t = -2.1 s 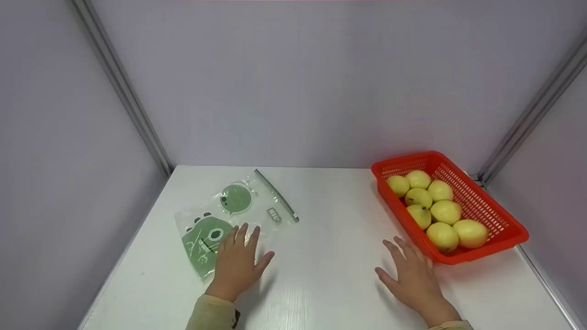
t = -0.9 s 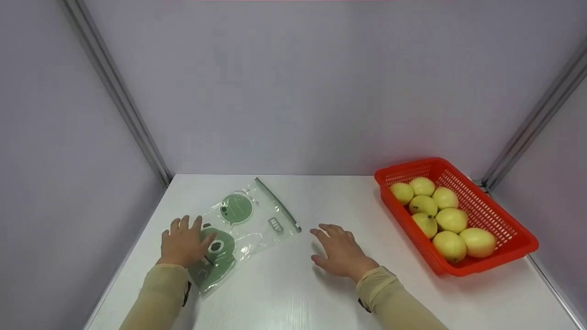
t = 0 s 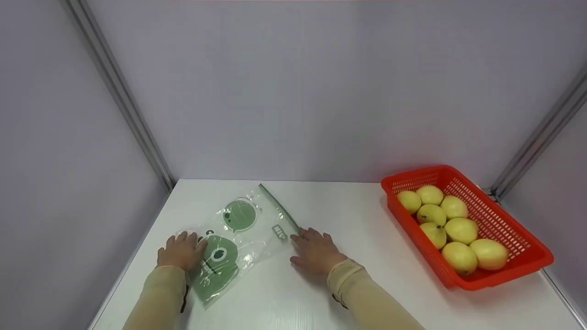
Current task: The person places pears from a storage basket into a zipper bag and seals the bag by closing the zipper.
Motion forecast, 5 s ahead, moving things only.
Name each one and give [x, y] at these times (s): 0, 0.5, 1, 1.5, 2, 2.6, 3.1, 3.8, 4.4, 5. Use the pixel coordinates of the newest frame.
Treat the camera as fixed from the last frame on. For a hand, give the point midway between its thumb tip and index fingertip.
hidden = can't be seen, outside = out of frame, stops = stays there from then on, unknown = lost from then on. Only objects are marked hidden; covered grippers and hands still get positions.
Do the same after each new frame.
clear zipper bag with green print: [239, 242] [239, 244] [243, 247] [252, 255] [262, 266] [275, 274] [278, 274] [283, 271] [271, 275] [272, 270]
left hand: [199, 239] [198, 241] [202, 243] [212, 246] [222, 251] [234, 253] [239, 252] [251, 250] [319, 252] [318, 247]
right hand: [290, 246] [284, 249] [290, 256] [300, 271] [312, 295] [327, 323] [327, 279] [334, 267] [323, 271] [331, 250]

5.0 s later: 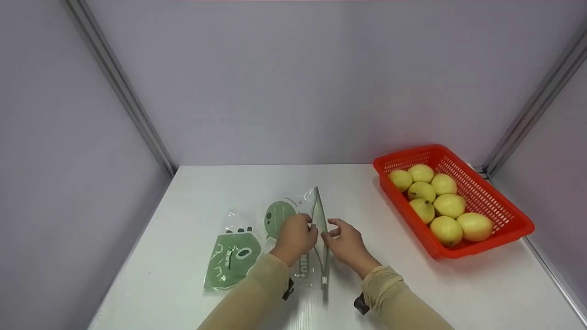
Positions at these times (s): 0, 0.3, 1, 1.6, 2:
right hand: [324, 226] [333, 233] [338, 236] [387, 197] [412, 199]

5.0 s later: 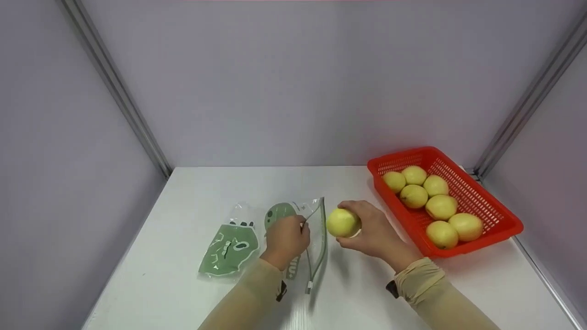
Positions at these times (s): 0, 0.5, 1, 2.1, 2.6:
yellow pear: [343, 223] [323, 232] [314, 235] hidden hidden
right hand: [338, 223] [316, 233] [307, 236] [344, 217] [386, 189]

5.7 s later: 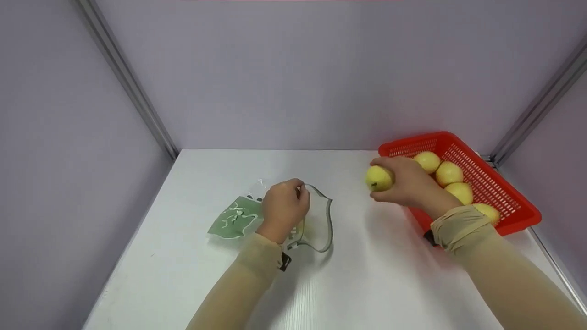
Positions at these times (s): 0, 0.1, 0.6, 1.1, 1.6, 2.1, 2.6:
yellow pear: [380, 179] [368, 188] [326, 214] [319, 205] hidden hidden hidden
right hand: [370, 181] [358, 190] [317, 215] [308, 205] [310, 203] [335, 192] unknown

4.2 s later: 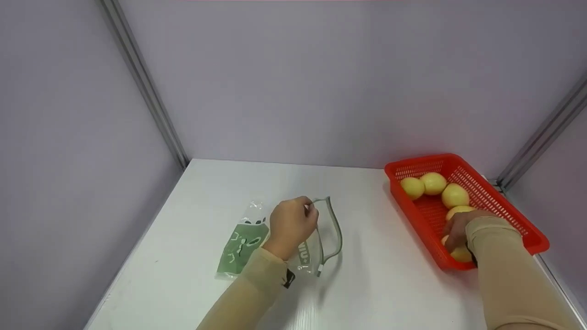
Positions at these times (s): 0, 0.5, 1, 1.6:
yellow pear: [458, 249] [457, 249] [457, 246] [452, 225]
right hand: [445, 241] [450, 246] [453, 245] [444, 227]

